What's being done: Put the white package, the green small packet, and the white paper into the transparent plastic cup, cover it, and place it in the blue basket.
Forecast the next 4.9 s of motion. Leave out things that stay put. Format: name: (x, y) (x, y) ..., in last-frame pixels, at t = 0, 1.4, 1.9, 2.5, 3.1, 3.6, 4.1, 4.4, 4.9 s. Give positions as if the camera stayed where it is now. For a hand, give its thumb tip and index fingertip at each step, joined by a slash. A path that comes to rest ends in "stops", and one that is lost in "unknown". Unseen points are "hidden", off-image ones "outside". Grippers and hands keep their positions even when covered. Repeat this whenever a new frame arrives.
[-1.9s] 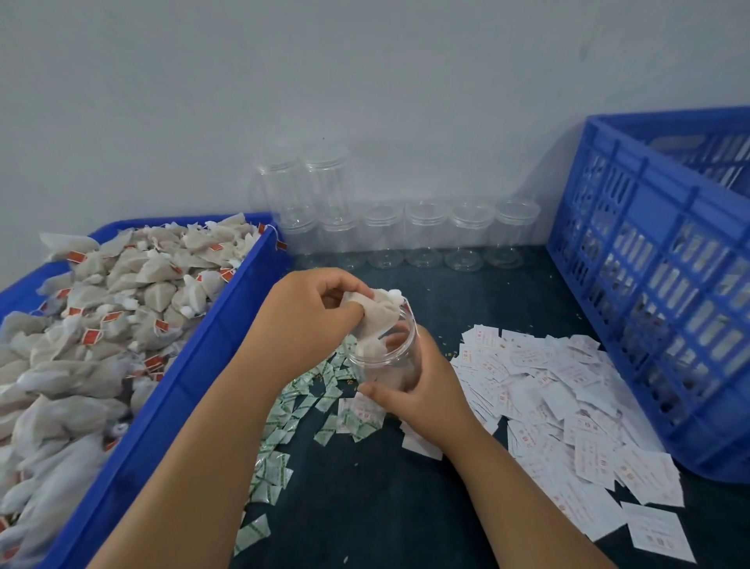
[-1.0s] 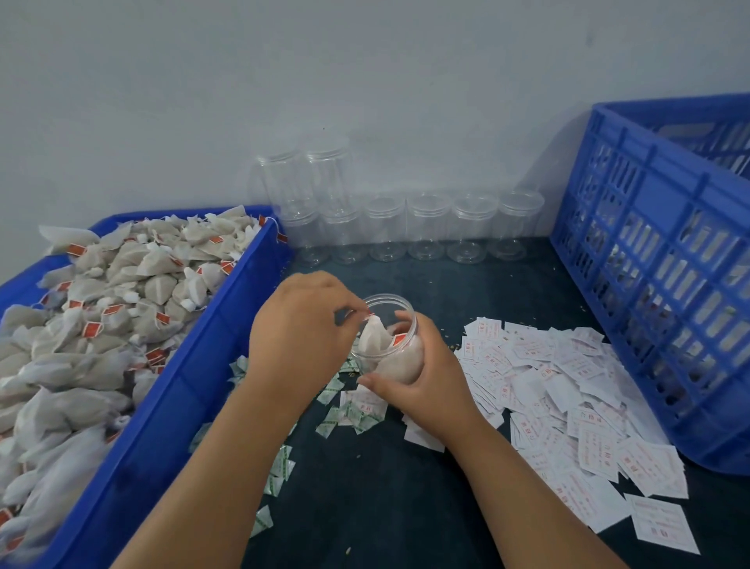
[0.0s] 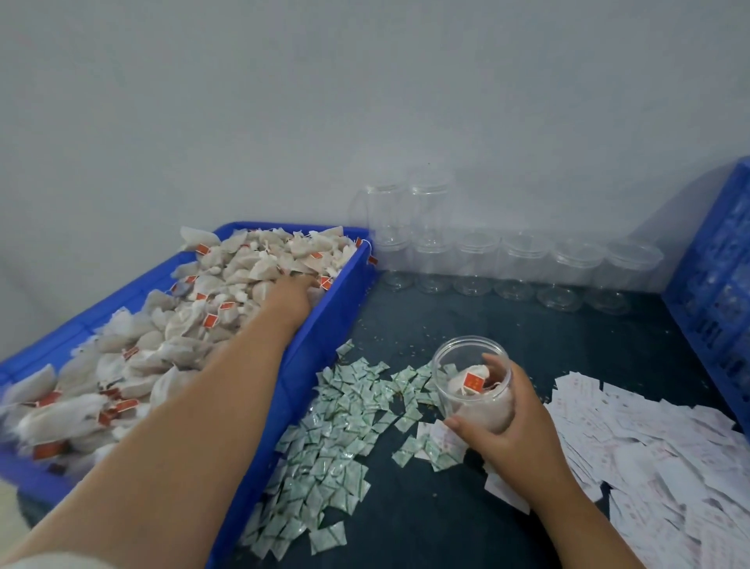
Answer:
clear plastic jar: (475, 385) (478, 384) (477, 386) (478, 384) (476, 387) (509, 371) (508, 370) (493, 374) (512, 367)
white tea bag: hidden hidden hidden (314, 260) (477, 381) (509, 371) (507, 371) (495, 374) (515, 369)
small green packet: hidden hidden hidden hidden hidden hidden (420, 381) (470, 316) (510, 373)
left hand: (305, 298)/(313, 287) (463, 312)/(460, 316) (278, 349)/(280, 354) (307, 218)/(312, 226) (481, 325)/(478, 339) (431, 364)/(433, 358) (432, 380)/(418, 377) (470, 325)/(473, 323) (458, 336)/(453, 350)
right hand: (447, 433)/(478, 359) (448, 418)/(482, 356) (449, 423)/(479, 358) (450, 420)/(480, 358) (442, 420)/(476, 359) (476, 393)/(518, 345) (474, 391)/(515, 345) (458, 402)/(499, 347) (476, 394)/(523, 341)

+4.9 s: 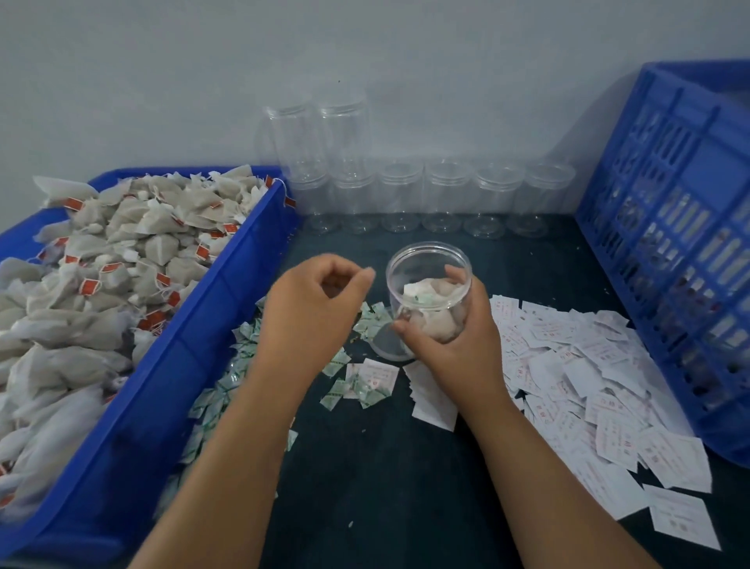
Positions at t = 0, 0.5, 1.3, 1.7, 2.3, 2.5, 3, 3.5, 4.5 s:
clear plastic jar: (429, 293) (442, 289) (430, 295) (416, 304) (443, 286) (467, 281) (451, 285) (404, 315) (392, 337)
clear round lid: (393, 340) (393, 340) (393, 340) (393, 340) (393, 340) (401, 331) (386, 308) (368, 291) (377, 292)
white tea bag: (431, 294) (443, 291) (431, 295) (417, 303) hidden hidden hidden hidden hidden
white paper slip: (376, 377) (377, 378) (356, 362) (372, 271) (438, 289) (457, 281) (439, 288) hidden hidden
left hand: (371, 268)/(367, 283) (388, 388)/(365, 369) (361, 343)/(339, 373) (368, 241)/(377, 245) (381, 271)/(369, 272) (423, 339)/(391, 315) (395, 303)/(374, 292) (397, 289)/(390, 244) (401, 306)/(378, 236)
right hand: (392, 325)/(440, 265) (406, 308)/(457, 261) (397, 319)/(441, 266) (376, 335)/(419, 272) (405, 315)/(455, 259) (429, 295)/(484, 257) (416, 309)/(461, 261) (367, 351)/(398, 290) (367, 345)/(382, 292)

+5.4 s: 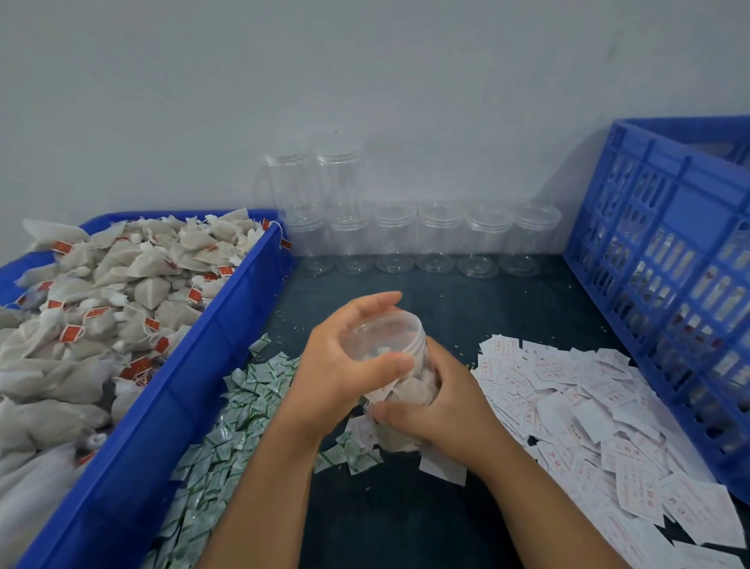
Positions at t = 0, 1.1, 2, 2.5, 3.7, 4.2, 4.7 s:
clear plastic jar: (396, 385) (411, 360) outside outside outside hidden hidden
clear round lid: (382, 337) (421, 329) outside outside outside hidden hidden
left hand: (410, 358)/(398, 292) (380, 314)/(410, 298) (463, 381)/(460, 395) (529, 359)/(527, 357) outside unknown
right hand: (371, 412)/(382, 345) (395, 350)/(427, 293) outside outside outside (345, 87)/(337, 133) (409, 286)/(415, 299)

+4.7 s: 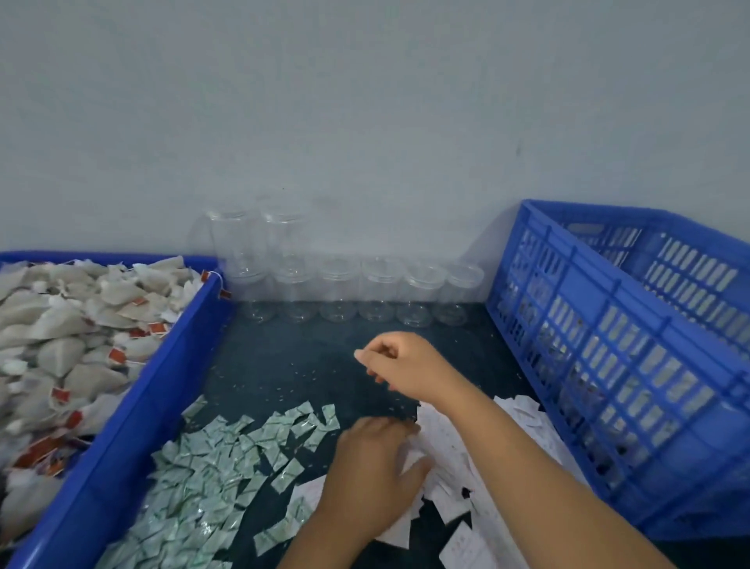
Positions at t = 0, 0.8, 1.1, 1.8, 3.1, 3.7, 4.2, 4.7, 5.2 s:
clear plastic jar: (287, 246) (290, 238) (342, 246) (368, 471) (398, 401) (393, 419) (395, 427) (385, 430) (389, 426)
clear round lid: (282, 214) (284, 197) (330, 202) (361, 440) (278, 400) (355, 456) stops
left hand: (407, 473)/(400, 437) (376, 406)/(376, 414) (368, 401)/(372, 406) (394, 479)/(391, 401) (277, 368)/(294, 355) (355, 403)/(341, 391) (149, 314)/(164, 329) (100, 405)/(97, 405) (57, 301)/(71, 314)
right hand: (355, 350)/(360, 361) (267, 230)/(311, 219) (315, 250)/(351, 224) (343, 509)/(349, 423) (369, 438)/(413, 370) (365, 465)/(397, 391) (366, 473)/(394, 396) (359, 474)/(385, 406) (363, 466)/(391, 400)

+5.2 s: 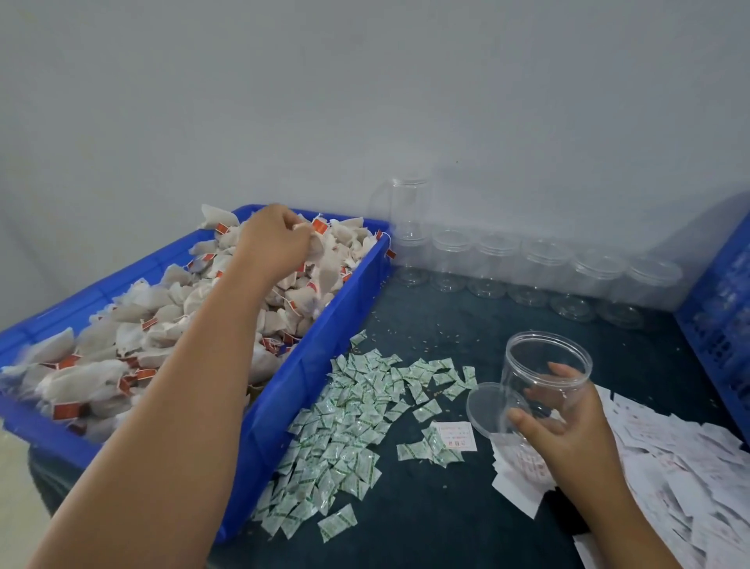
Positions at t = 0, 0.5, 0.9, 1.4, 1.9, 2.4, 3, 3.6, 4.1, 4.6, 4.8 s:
clear plastic jar: (541, 388) (541, 386) (526, 391) (527, 390) (527, 387) (522, 393) (524, 391) (529, 392) (526, 392) (524, 393) (517, 393)
white tea bag: (307, 244) (413, 382) (431, 348) (530, 418) (530, 417) (528, 422) hidden hidden hidden hidden hidden
white tea bag: hidden (412, 402) (425, 399) (425, 399) (430, 368) (519, 411) (524, 413) hidden hidden hidden hidden
white tea bag: hidden (413, 422) (425, 424) (425, 424) (425, 424) (425, 424) (501, 323) (535, 411) (528, 409) (528, 413) (522, 413)
bunch of white tea bags: hidden hidden hidden hidden hidden hidden hidden hidden hidden (303, 249) (350, 236)
left hand: (300, 229)/(306, 240) (416, 358)/(411, 372) (434, 314)/(423, 338) (494, 325)/(501, 324) (444, 362)/(429, 366) (501, 326)/(493, 337) (501, 325)/(493, 316) (401, 265)/(413, 273) (301, 329)/(310, 337) (313, 250)/(298, 272) (351, 203)/(343, 225)
right hand: (506, 419)/(547, 366) (498, 418)/(548, 365) (493, 427)/(532, 363) (495, 424)/(534, 364) (494, 425)/(535, 364) (493, 430)/(530, 366) (493, 430)/(528, 365) (502, 436)/(534, 368) (487, 433)/(528, 370) (492, 436)/(525, 370) (487, 439)/(520, 369)

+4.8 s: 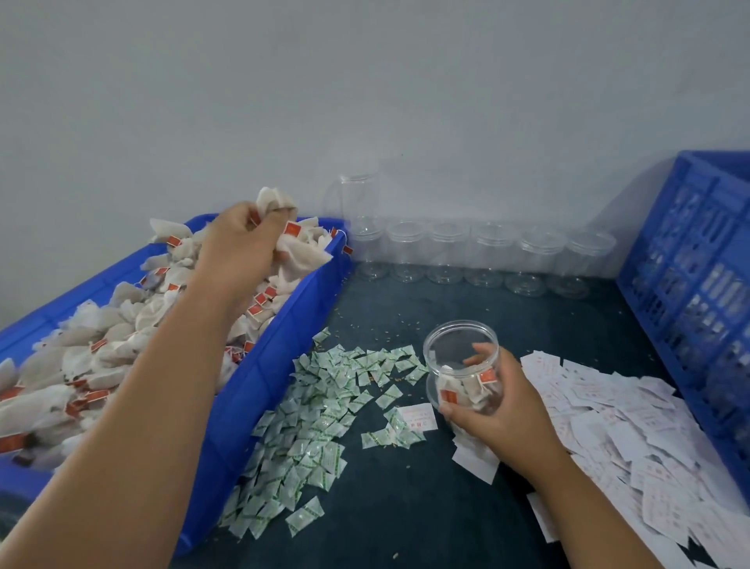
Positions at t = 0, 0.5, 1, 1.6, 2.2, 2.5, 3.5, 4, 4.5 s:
clear plastic jar: (464, 368) (464, 372) (464, 373) (467, 369) (474, 368) (474, 359) (485, 360) (493, 358) (508, 350)
bunch of white tea bags: (291, 235) (462, 310) (461, 305) (471, 355) (481, 366) (492, 363) (493, 366) (499, 366) (511, 360)
small green packet: hidden hidden hidden hidden hidden hidden (391, 361) (483, 353) (505, 339)
left hand: (287, 202)/(284, 224) (472, 291)/(462, 292) (456, 278)/(465, 282) (466, 342)/(478, 334) (486, 335)/(489, 325) (524, 378)/(479, 404) (400, 358)/(390, 363) (465, 306)/(467, 309) (432, 430)/(412, 421)
right hand: (438, 415)/(467, 346) (435, 410)/(463, 348) (435, 407)/(466, 346) (437, 403)/(466, 347) (444, 404)/(477, 345) (455, 401)/(478, 352) (454, 394)/(491, 343) (458, 392)/(498, 340) (474, 382)/(516, 337)

